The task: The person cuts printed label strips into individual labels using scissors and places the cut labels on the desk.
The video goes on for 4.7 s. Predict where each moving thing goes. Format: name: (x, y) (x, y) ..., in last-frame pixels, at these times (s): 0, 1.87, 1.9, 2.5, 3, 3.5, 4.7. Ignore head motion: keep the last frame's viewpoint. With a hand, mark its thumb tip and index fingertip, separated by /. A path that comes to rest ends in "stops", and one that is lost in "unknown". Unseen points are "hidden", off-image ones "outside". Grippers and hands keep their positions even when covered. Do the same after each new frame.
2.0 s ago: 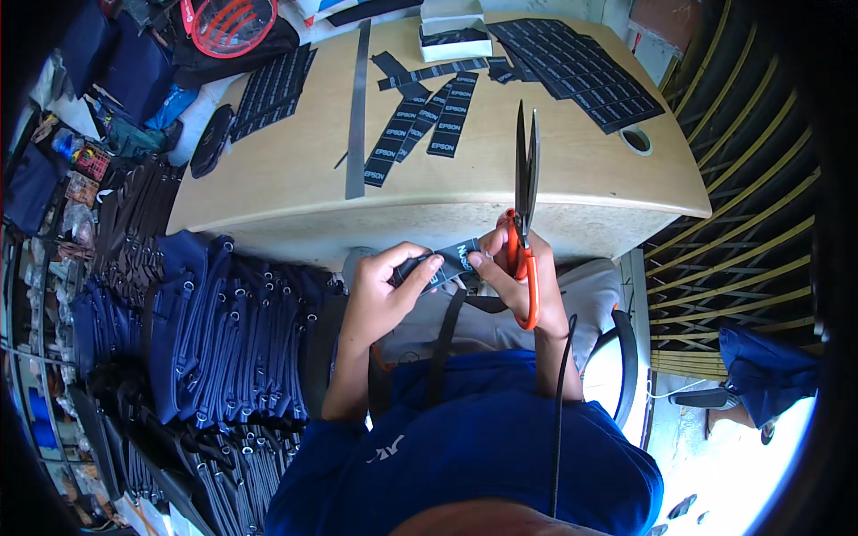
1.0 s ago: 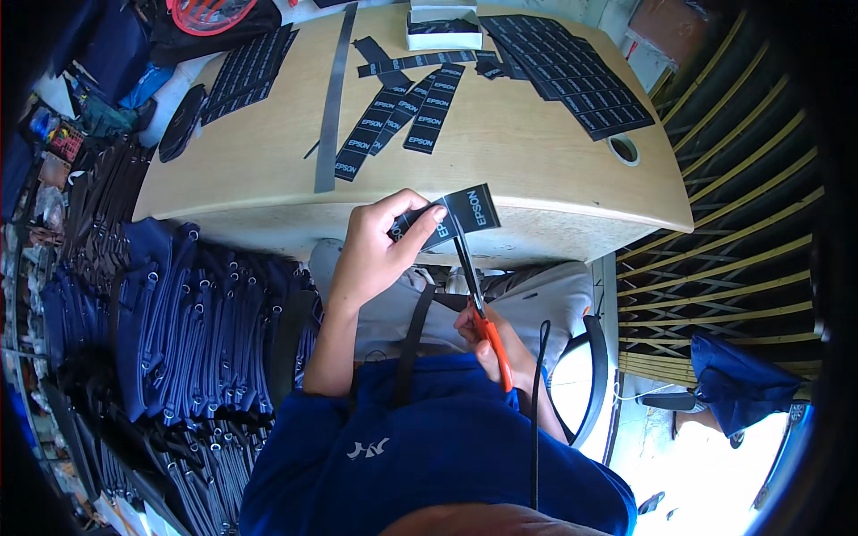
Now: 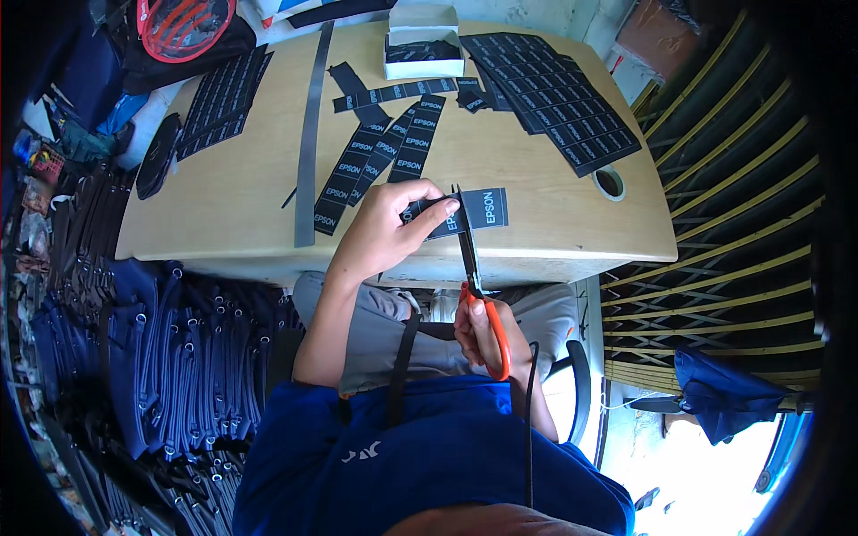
orange-handled scissors: (476, 287) (533, 269) (531, 279) (499, 305) (507, 298) (508, 295) (506, 286)
black EPSON label strip: (456, 213) (456, 233) (456, 227) (482, 226) (489, 232) (489, 230) (476, 215)
left hand: (452, 207)/(443, 212) (450, 238)/(443, 238) (448, 230)/(441, 230) (478, 222)/(471, 225) (485, 228)/(478, 231) (487, 225)/(480, 228) (486, 213)/(479, 216)
right hand: (474, 298)/(462, 330) (527, 291)/(501, 296) (528, 295)/(496, 300) (509, 331)/(478, 329) (520, 321)/(482, 326) (523, 321)/(485, 325) (511, 300)/(494, 331)

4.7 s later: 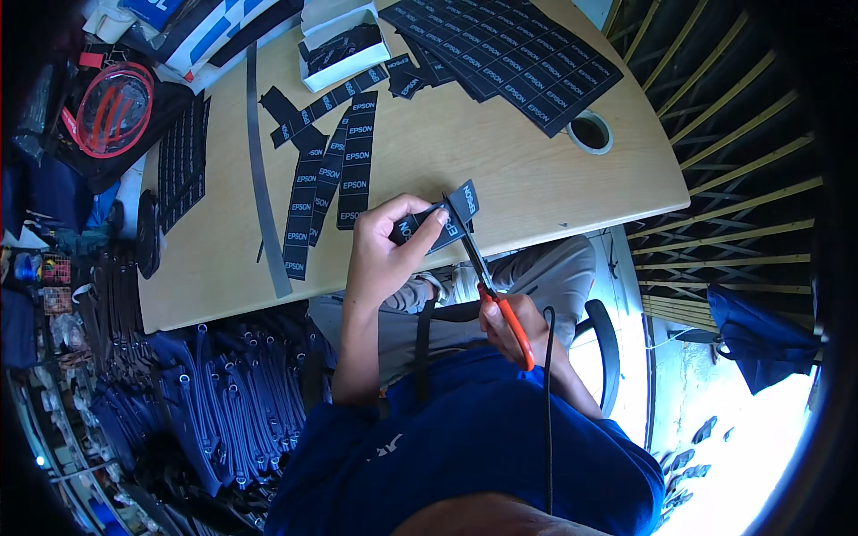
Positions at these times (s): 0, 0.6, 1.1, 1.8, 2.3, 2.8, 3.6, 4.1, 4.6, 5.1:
orange-handled scissors: (488, 284) (506, 272) (527, 261) (488, 320) (486, 304) (484, 304) (492, 286) (519, 266) (516, 281) (481, 312)
black EPSON label strip: (433, 221) (437, 256) (454, 284) (433, 231) (440, 253) (446, 246) (422, 240) (465, 289) (442, 237) (442, 225)
left hand: (442, 217)/(438, 220) (447, 250)/(444, 249) (447, 292)/(444, 285) (421, 237)/(417, 235) (441, 249)/(438, 251) (441, 249)/(438, 251) (432, 235)/(432, 235) (470, 285)/(474, 275) (428, 246)/(425, 241) (429, 232)/(426, 232)
right hand: (490, 305)/(488, 328) (493, 312)/(489, 316) (484, 291)/(492, 288) (489, 363)/(478, 335) (490, 352)/(475, 335) (489, 342)/(474, 335) (481, 313)/(483, 330) (475, 303)/(481, 286) (511, 325)/(484, 304) (476, 353)/(473, 332)

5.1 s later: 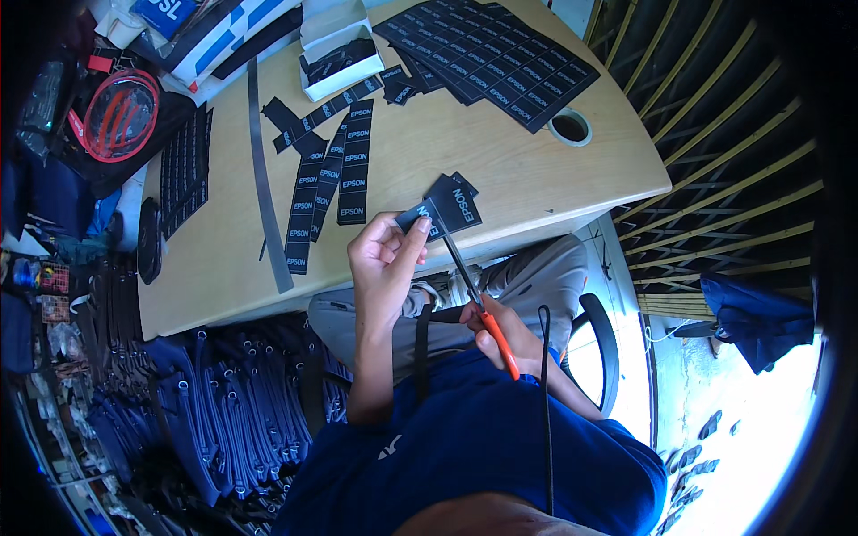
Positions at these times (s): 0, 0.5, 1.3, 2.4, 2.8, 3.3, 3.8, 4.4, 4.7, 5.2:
orange-handled scissors: (477, 300) (480, 287) (479, 281) (508, 260) (525, 256) (514, 272) (517, 266) (496, 267) (502, 263) (482, 291)
black EPSON label strip: (437, 216) (451, 226) (448, 218) hidden hidden hidden hidden hidden hidden hidden
black EPSON label strip: (355, 162) (355, 162) (355, 162) (355, 162) (355, 162) (346, 152) (368, 196) (407, 224) (459, 283) (444, 302)
small pile of cut EPSON labels: (453, 188) (453, 188) (453, 188) (449, 196) (447, 154) (403, 117) stops
left hand: (425, 222)/(422, 223) (439, 232)/(435, 229) (440, 225)/(437, 222) (443, 207)/(426, 176) (440, 169)/(440, 150) (395, 175)/(374, 147) (376, 232)/(357, 210) (388, 263)/(389, 245) (447, 331)/(460, 318) (441, 321)/(437, 297)
right hand: (475, 338)/(471, 323) (477, 321)/(472, 316) (482, 307)/(478, 322) (504, 287)/(500, 305) (523, 283)/(510, 299) (503, 301)/(518, 303) (503, 297)/(516, 294) (486, 309)/(493, 305) (474, 292)/(478, 297) (450, 319)/(461, 322)

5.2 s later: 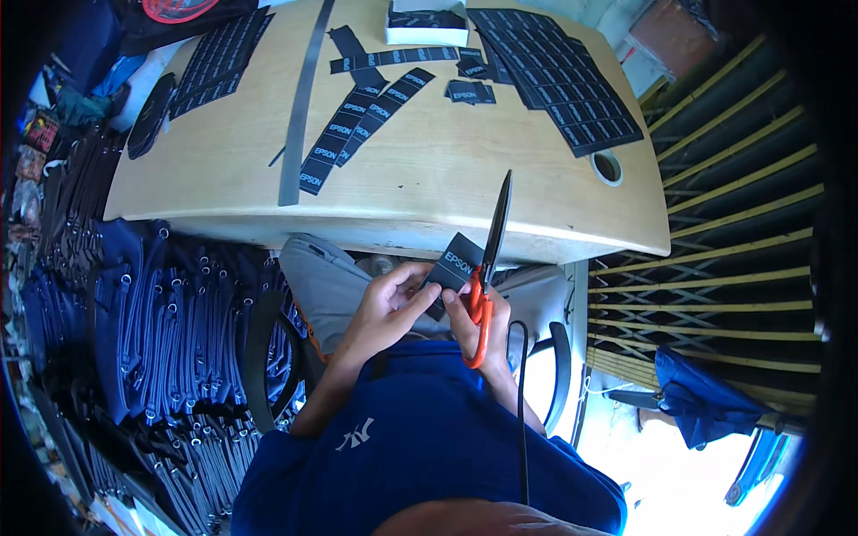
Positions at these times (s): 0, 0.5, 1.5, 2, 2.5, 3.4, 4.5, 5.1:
orange-handled scissors: (485, 276) (482, 286) (481, 332) (461, 351) (459, 345) (473, 293) (516, 237) (485, 275)
black EPSON label strip: (450, 272) (438, 289) (406, 279) (425, 281) (434, 303) (441, 228) (453, 233) (440, 183)
left hand: (436, 292)/(438, 268) (431, 282)/(431, 279) (403, 273)/(401, 272) (425, 273)/(422, 274) (434, 292)/(428, 291) (460, 220)/(448, 225) (465, 234)/(457, 231) (435, 186)/(431, 188)
right hand: (445, 293)/(454, 300) (448, 307)/(453, 303) (464, 371)/(459, 353) (464, 395)/(446, 369) (462, 385)/(442, 370) (471, 309)/(460, 337) (470, 248)/(475, 250) (474, 302)/(458, 294)

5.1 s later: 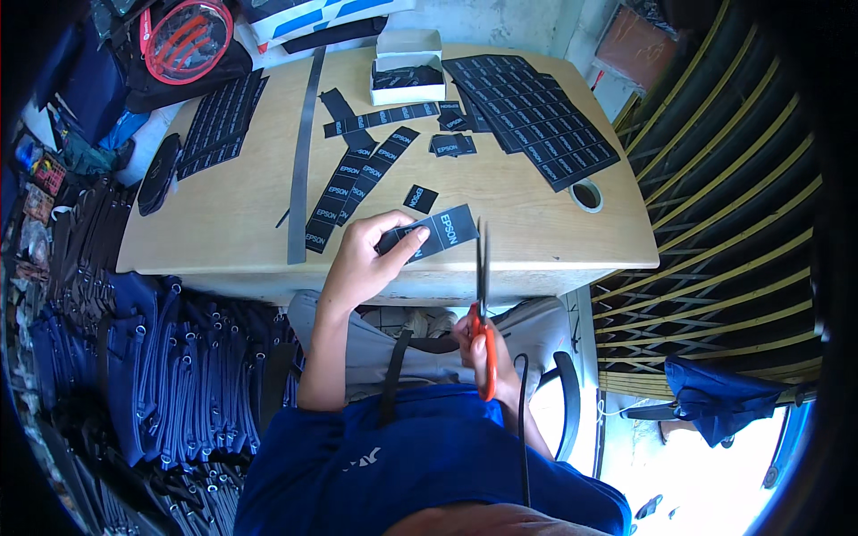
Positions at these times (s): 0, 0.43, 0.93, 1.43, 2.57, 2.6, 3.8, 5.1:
orange-handled scissors: (481, 314) (470, 321) (469, 314) (469, 310) (494, 266) (492, 266) (471, 323) (468, 314)
black EPSON label strip: (429, 234) (446, 247) (449, 255) (449, 253) (444, 271) (444, 277) (445, 258) (448, 257)
left hand: (426, 237)/(423, 239) (446, 246)/(437, 248) (447, 256)/(441, 258) (451, 250)/(440, 252) (451, 266)/(446, 259) (453, 271)/(448, 264) (450, 254)/(441, 257) (447, 255)/(438, 255)
right hand: (472, 339)/(459, 334) (463, 348)/(454, 344) (468, 339)/(451, 340) (464, 327)/(454, 353) (465, 297)/(466, 298) (463, 295)/(465, 295) (466, 354)/(454, 353) (467, 344)/(452, 347)

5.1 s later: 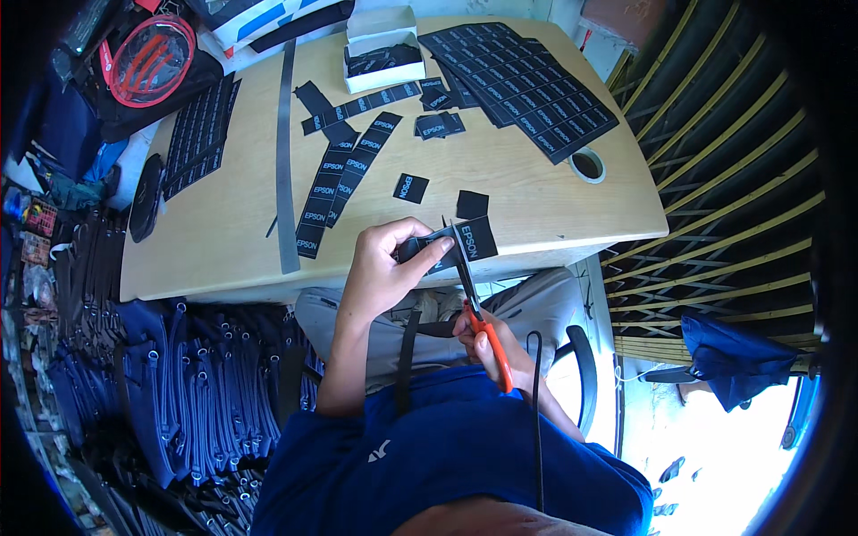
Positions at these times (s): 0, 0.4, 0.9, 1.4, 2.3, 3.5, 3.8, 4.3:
orange-handled scissors: (473, 303) (474, 300) (476, 298) (472, 298) (492, 265) (480, 313) (479, 302) (479, 295)
black EPSON label strip: (446, 247) (441, 249) (443, 248) (444, 243) (432, 237) (453, 223) (460, 240) (463, 238)
left hand: (445, 245)/(435, 246) (446, 245)/(437, 246) (446, 243)/(436, 246) (445, 241)/(437, 244) (439, 233)/(437, 226) (441, 238)/(433, 243) (449, 252)/(439, 258) (452, 250)/(440, 261)
right hand: (475, 336)/(461, 336) (475, 332)/(460, 334) (475, 330)/(462, 332) (476, 322)/(470, 344) (482, 295)/(473, 307) (476, 360)/(465, 337) (476, 342)/(464, 328) (478, 333)/(461, 325)

